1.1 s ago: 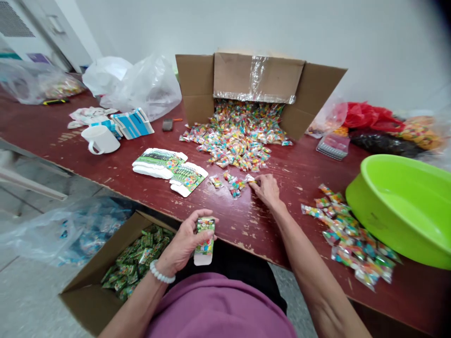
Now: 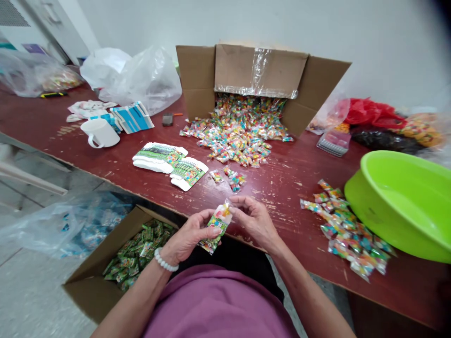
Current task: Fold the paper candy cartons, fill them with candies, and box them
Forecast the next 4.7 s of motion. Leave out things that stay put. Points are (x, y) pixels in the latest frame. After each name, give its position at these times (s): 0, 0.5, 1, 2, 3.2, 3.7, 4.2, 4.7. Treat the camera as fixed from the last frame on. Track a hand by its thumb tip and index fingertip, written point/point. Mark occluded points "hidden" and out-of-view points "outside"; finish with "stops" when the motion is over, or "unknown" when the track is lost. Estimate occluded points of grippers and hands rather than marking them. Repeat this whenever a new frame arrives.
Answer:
green printed candy carton: (189, 172) (189, 172) (189, 172) (189, 172) (189, 172) (189, 172) (189, 172) (208, 197)
left hand: (224, 231)/(226, 220) (225, 218)/(228, 212) (218, 208)/(224, 213) (212, 207)/(224, 207) (217, 224)/(217, 213) (158, 198)/(153, 185) (192, 181)/(185, 178) (204, 200)/(200, 208)
right hand: (229, 210)/(228, 202) (230, 217)/(226, 216) (223, 214)/(220, 214) (211, 235)/(213, 219) (207, 244)/(204, 218) (214, 220)/(211, 211) (214, 218)/(210, 214) (223, 199)/(224, 190)

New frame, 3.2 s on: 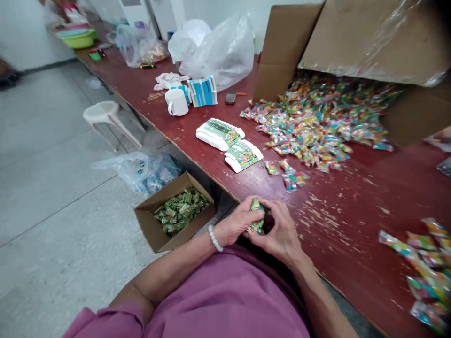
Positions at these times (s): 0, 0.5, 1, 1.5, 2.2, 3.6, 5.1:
green printed candy carton: (244, 154) (244, 154) (246, 152) (265, 183) (279, 201) (279, 202) (266, 221)
left hand: (272, 213)/(269, 202) (214, 168)/(211, 155) (246, 162)/(239, 157) (261, 184)/(252, 190) (291, 228)/(286, 204) (287, 217)/(281, 211) (271, 191)/(285, 205)
right hand: (250, 226)/(255, 201) (260, 207)/(259, 198) (261, 205)/(257, 200) (283, 190)/(283, 181) (275, 203)/(278, 183) (292, 198)/(281, 194) (277, 206)/(277, 207)

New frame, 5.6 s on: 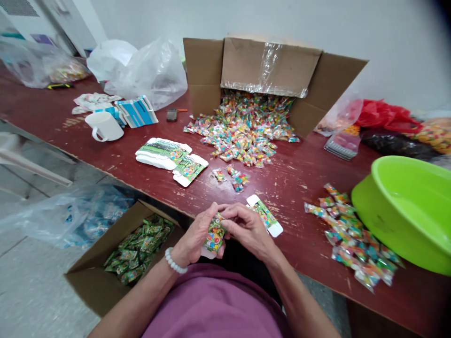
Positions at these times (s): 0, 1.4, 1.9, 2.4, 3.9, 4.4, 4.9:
green printed candy carton: (214, 236) (221, 226) (214, 226) (210, 227) hidden hidden hidden
green printed candy carton: (264, 215) (264, 215) (264, 215) (264, 215) (259, 214) (219, 230) (206, 227)
left hand: (218, 204)/(233, 208) (227, 234)/(229, 218) (215, 205)/(225, 212) (213, 200)/(227, 206) (145, 214)/(130, 202) (222, 232)/(232, 216) (214, 243)/(221, 217)
right hand: (222, 223)/(220, 223) (232, 204)/(231, 202) (229, 209)/(229, 199) (222, 214)/(219, 218) (256, 223)/(264, 211) (228, 224)/(229, 221) (234, 222)/(235, 216)

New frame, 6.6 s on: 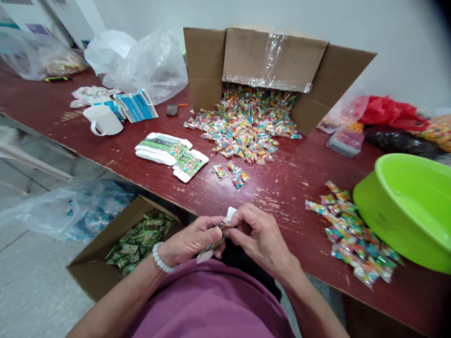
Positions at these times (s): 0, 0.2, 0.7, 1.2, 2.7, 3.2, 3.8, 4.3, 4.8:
green printed candy carton: (217, 237) (216, 238) (213, 225) (220, 218) (216, 231) (217, 228) (213, 219) (208, 206) (218, 224)
small clear candy packet: (238, 182) (238, 182) (238, 182) (238, 182) (238, 182) (238, 182) (241, 184) (235, 192) (231, 207)
left hand: (222, 234)/(235, 238) (226, 233)/(236, 238) (233, 232)/(228, 231) (231, 220)/(228, 219) (218, 205)/(228, 207) (218, 204)/(229, 204) (219, 209)/(218, 202) (208, 200)/(203, 190) (223, 232)/(225, 215)
right hand: (230, 228)/(234, 232) (232, 228)/(233, 234) (228, 223)/(235, 210) (229, 213)/(227, 205) (228, 213)/(229, 220) (224, 209)/(229, 214) (237, 187)/(235, 188) (237, 194)/(239, 195) (232, 211)/(229, 201)

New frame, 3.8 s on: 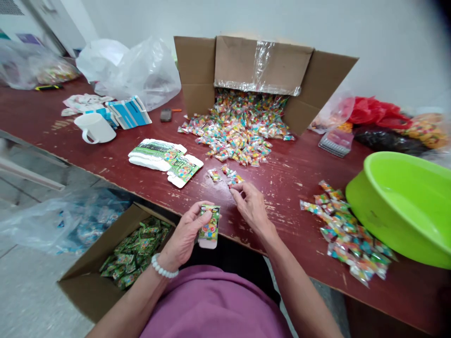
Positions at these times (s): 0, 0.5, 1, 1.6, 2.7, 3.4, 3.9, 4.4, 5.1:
green printed candy carton: (208, 225) (202, 212) (212, 230) (210, 231) (205, 235) hidden hidden hidden hidden
green printed candy carton: hidden hidden hidden hidden (183, 169) (183, 169) (184, 169) (199, 182) (219, 196)
small clear candy packet: (235, 188) (228, 197) (225, 212) hidden hidden hidden hidden hidden hidden
left hand: (213, 214)/(212, 208) (202, 206)/(197, 196) (218, 238)/(220, 220) (210, 209)/(222, 219) (210, 210)/(219, 218) (134, 209)/(130, 205) (188, 182)/(177, 173) (198, 195)/(190, 184) (216, 208)/(211, 209)
right hand: (231, 192)/(230, 193) (231, 199)/(234, 199) (227, 215)/(223, 206) (221, 217)/(220, 208) (211, 228)/(209, 224) (212, 216)/(215, 199) (217, 214)/(214, 205) (219, 206)/(221, 198) (226, 203)/(235, 187)

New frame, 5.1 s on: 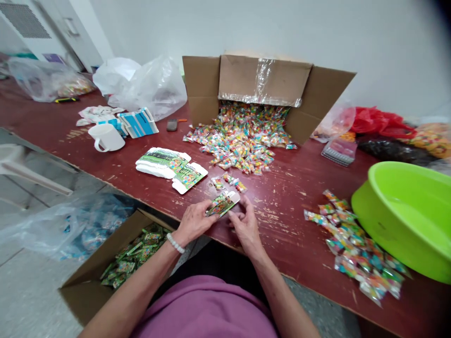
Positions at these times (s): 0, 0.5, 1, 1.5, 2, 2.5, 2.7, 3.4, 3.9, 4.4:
green printed candy carton: (223, 204) (224, 239) (224, 238) (227, 227) (224, 242) (216, 245) (217, 245) (218, 249) (216, 248) (214, 234)
left hand: (220, 215)/(215, 216) (227, 253)/(240, 251) (234, 262)/(234, 253) (231, 233)/(224, 214) (223, 225)/(221, 224) (218, 220)/(227, 230) (215, 218)/(230, 237) (220, 225)/(228, 242) (219, 225)/(228, 241) (218, 226)/(219, 217)
right hand: (230, 211)/(239, 195) (236, 215)/(234, 208) (230, 231)/(233, 198) (232, 218)/(237, 207) (233, 220)/(234, 219) (227, 229)/(224, 229) (224, 226)/(226, 229) (225, 230)/(229, 236) (224, 234)/(226, 242) (240, 187)/(241, 184)

